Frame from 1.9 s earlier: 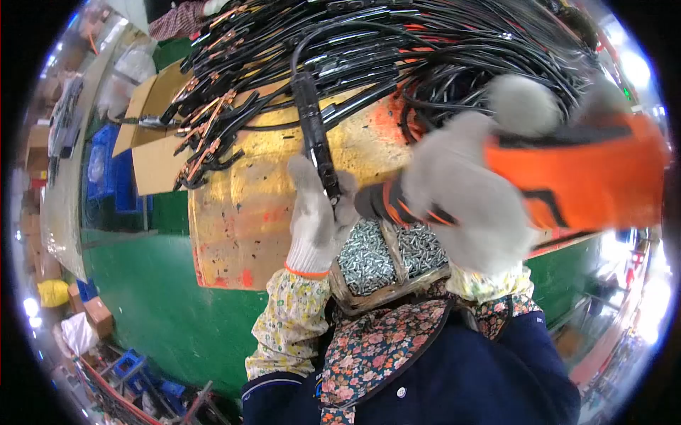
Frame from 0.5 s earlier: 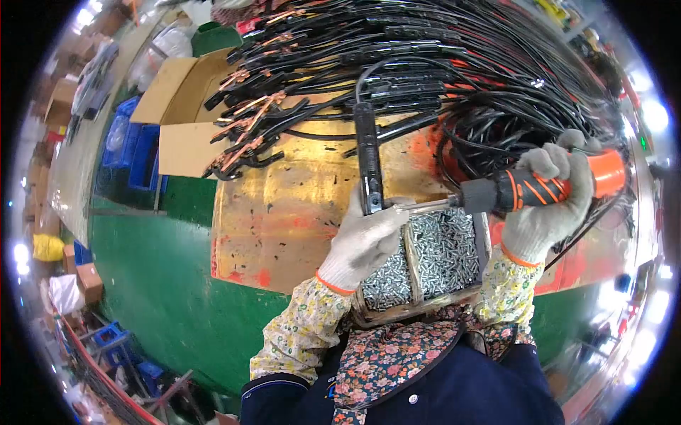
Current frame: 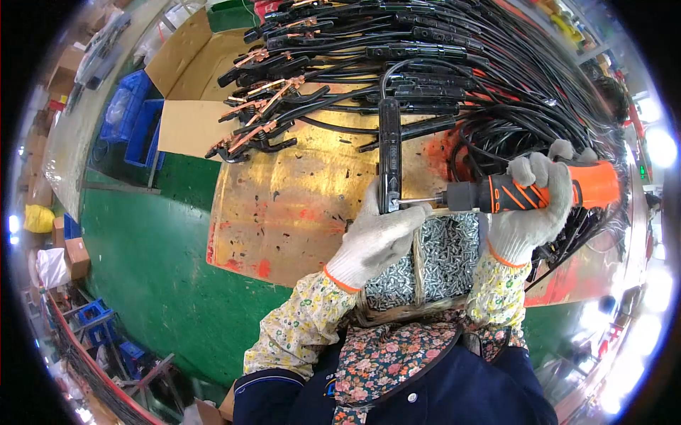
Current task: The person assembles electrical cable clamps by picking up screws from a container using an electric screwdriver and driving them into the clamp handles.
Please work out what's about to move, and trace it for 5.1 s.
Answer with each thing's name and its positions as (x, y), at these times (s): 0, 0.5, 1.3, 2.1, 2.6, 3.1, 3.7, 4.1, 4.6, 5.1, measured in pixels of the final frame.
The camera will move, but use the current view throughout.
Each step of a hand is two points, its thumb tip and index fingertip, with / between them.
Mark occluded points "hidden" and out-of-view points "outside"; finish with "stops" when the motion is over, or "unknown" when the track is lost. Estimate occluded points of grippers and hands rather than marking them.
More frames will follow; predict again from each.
orange electric screwdriver: (532, 191) (555, 209) (541, 184) (557, 340) (501, 231) (469, 224) (466, 235) stops
black cable clamp: (389, 157) (395, 157) (393, 161) (639, 220) hidden hidden hidden hidden hidden hidden
black cable clamp: hidden hidden hidden hidden hidden hidden (229, 140) (233, 139) (229, 174) (320, 225)
black cable clamp: hidden hidden hidden hidden hidden (255, 136) (258, 69) (255, 54) stops
left hand: (423, 213)/(408, 188) (423, 215)/(398, 183) (426, 218)/(404, 185) (644, 267)/(639, 243) (477, 203)/(478, 169) (286, 152)/(280, 139) (243, 69)/(246, 57) (231, 167)/(233, 155) (191, 205)/(187, 175) (284, 204)/(313, 165)
right hand: (556, 168)/(587, 154) (514, 171)/(538, 125) (487, 162)/(513, 122) (591, 345)/(601, 342) (526, 254)/(561, 205) (477, 207)/(495, 164) (451, 107)/(447, 87) (436, 105)/(431, 90) (310, 158)/(304, 123) (385, 182)/(378, 136)

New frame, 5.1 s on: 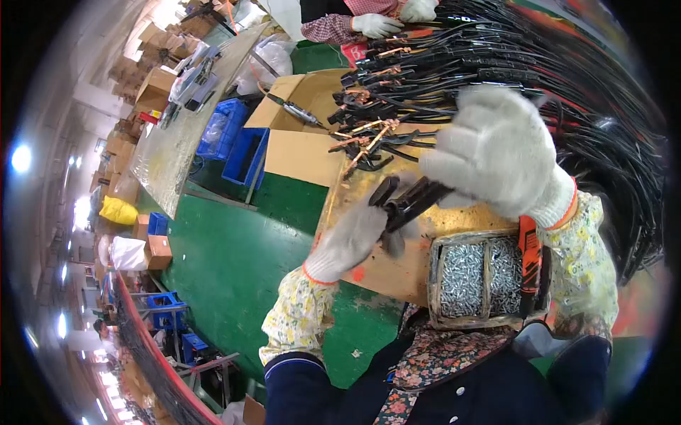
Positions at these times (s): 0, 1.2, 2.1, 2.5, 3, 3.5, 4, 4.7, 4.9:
orange electric screwdriver: (529, 260) hidden (570, 267) (554, 269) (558, 266) (574, 246) (562, 234) (557, 227) (567, 222)
black cable clamp: (413, 204) (524, 201) (453, 192) (449, 194) (452, 190) (448, 188) (449, 184) (453, 183) (460, 187)
left hand: (389, 208)/(408, 185) (504, 206)/(503, 169) (475, 208)/(470, 210) (479, 214)/(463, 201) (477, 205)/(467, 200) (423, 194)/(462, 196) (423, 193)/(469, 216) (431, 193)/(472, 213) (432, 191)/(471, 210)
right hand: (452, 193)/(447, 164) (533, 111)/(523, 116) (570, 256)/(579, 207) (533, 262)/(545, 247) (557, 256)/(570, 226) (599, 244)/(643, 199) (566, 225)/(607, 172) (553, 218)/(582, 171) (555, 212)/(578, 169)

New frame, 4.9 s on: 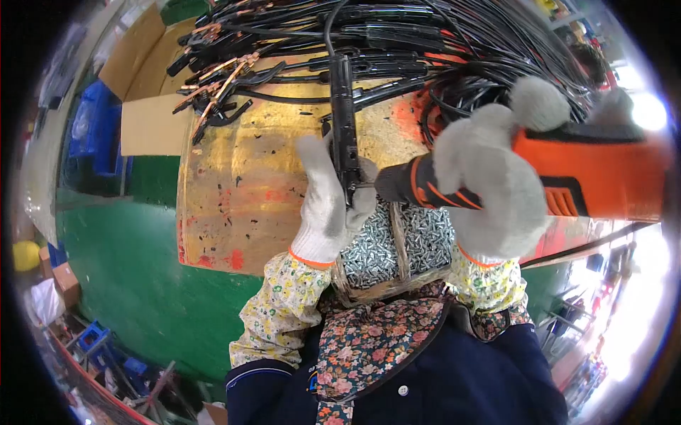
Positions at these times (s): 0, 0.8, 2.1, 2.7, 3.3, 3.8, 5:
orange electric screwdriver: (527, 175) (525, 215) (538, 157) (530, 153) (539, 137) (593, 291) (474, 201)
black cable clamp: (344, 127) (354, 117) (352, 120) (357, 123) (355, 128) (622, 159) hidden
left hand: (301, 138)/(362, 157) (383, 161)/(370, 166) (393, 175)/(364, 148) (394, 172)/(360, 148) (393, 186)/(370, 156) (613, 243)/(613, 172) outside
right hand: (520, 165)/(550, 105) (505, 203)/(515, 168) (557, 133)/(565, 76) (525, 135)/(567, 67) (482, 127)/(500, 84) (620, 310)/(631, 299) (488, 225)/(510, 163)

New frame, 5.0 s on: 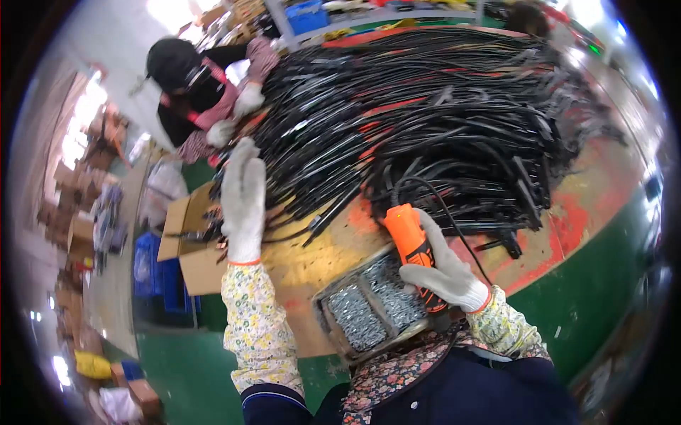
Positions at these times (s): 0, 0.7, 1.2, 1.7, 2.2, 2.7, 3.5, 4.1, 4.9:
orange electric screwdriver: (416, 255) (404, 267) (404, 267) (404, 267) (404, 267) (404, 267) (404, 267) (404, 267) (419, 274)
black cable clamp: hidden (243, 256) (217, 259) (217, 259) (233, 275) (252, 292) (309, 255) (297, 239) (285, 251)
black cable clamp: hidden (238, 238) (236, 221) (272, 213) (239, 221) (211, 219) stops
left hand: (258, 160)/(246, 142) (254, 263)/(249, 256) (211, 237)/(207, 221) (282, 235)/(264, 222) (226, 233)/(225, 233) (233, 310)/(228, 298) (286, 227)/(303, 230) (334, 265)/(322, 245) (304, 264)/(309, 252)
right hand: (408, 272)/(418, 213) (339, 207)/(332, 204) (325, 213)/(313, 200) (312, 167)/(314, 145) (319, 178)/(315, 154) (270, 278)/(253, 268) (296, 162)/(303, 171) (308, 243)/(301, 207) (412, 265)/(405, 191)

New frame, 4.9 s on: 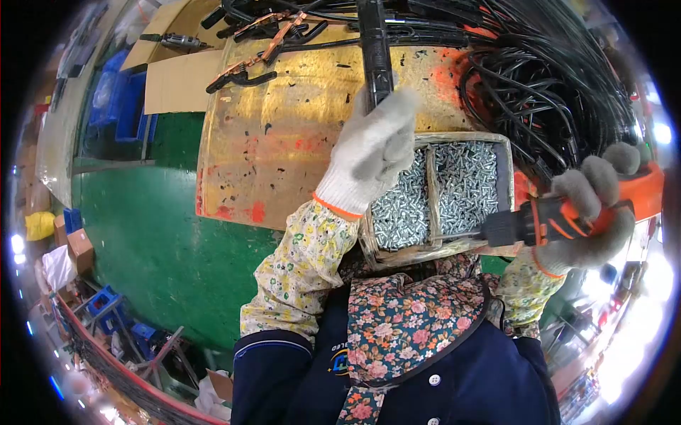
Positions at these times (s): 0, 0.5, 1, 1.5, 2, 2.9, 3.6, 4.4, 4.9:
orange electric screwdriver: (575, 212) (534, 201) (552, 188) (545, 178) (544, 176) (569, 148) (555, 109) (581, 123) (602, 171)
black cable clamp: (376, 58) (384, 71) (384, 58) (384, 57) (385, 56) (385, 63) (381, 63) (385, 59) (386, 67)
left hand: (405, 94)/(406, 82) (430, 107)/(402, 93) (411, 92)/(399, 88) (380, 73)/(415, 124) (373, 72)/(417, 123) (344, 71)/(407, 119) (338, 76)/(397, 101) (352, 77)/(410, 128) (363, 77)/(405, 119)
right hand: (624, 217)/(638, 140) (527, 203)/(587, 135) (581, 171)/(599, 128) (561, 162)/(587, 123) (562, 158)/(583, 122) (606, 127)/(611, 96) (586, 88)/(602, 66) unknown

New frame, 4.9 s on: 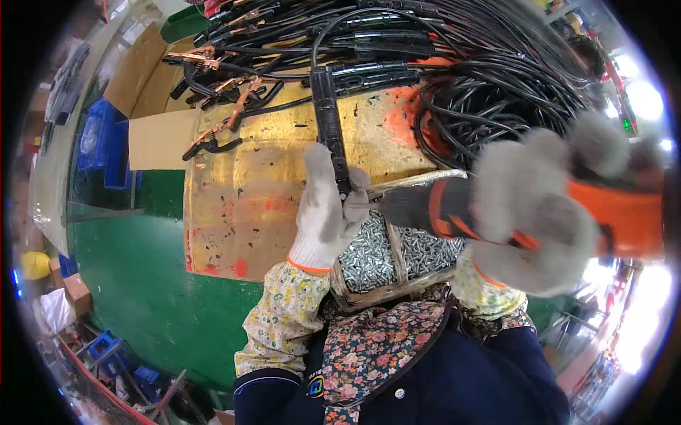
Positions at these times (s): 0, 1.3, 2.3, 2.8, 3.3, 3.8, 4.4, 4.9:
orange electric screwdriver: (532, 212) (529, 154) (519, 156) (516, 150) (553, 196) (433, 207) stops
black cable clamp: (330, 133) (341, 131) (351, 133) (349, 134) (244, 168) (278, 244) (278, 238) (278, 238)
black cable clamp: (197, 61) (197, 61) (197, 61) (197, 61) (197, 61) (197, 61) (200, 61) (250, 104)
black cable clamp: (211, 141) (211, 141) (211, 141) (211, 141) (211, 141) (211, 141) (211, 141) (200, 119)
left hand: (309, 147)/(354, 177) (380, 185)/(360, 162) (382, 180)/(352, 152) (381, 177)/(356, 150) (257, 224)/(231, 190) (254, 267)/(250, 225) (173, 77)/(189, 53) (211, 137)/(220, 121)
right hand: (525, 200)/(605, 141) (564, 129)/(578, 111) (458, 132)/(548, 33) (443, 125)/(555, 22) (578, 192)/(577, 134) (465, 212)/(479, 161) (392, 57)/(393, 41) (370, 36)/(378, 27)

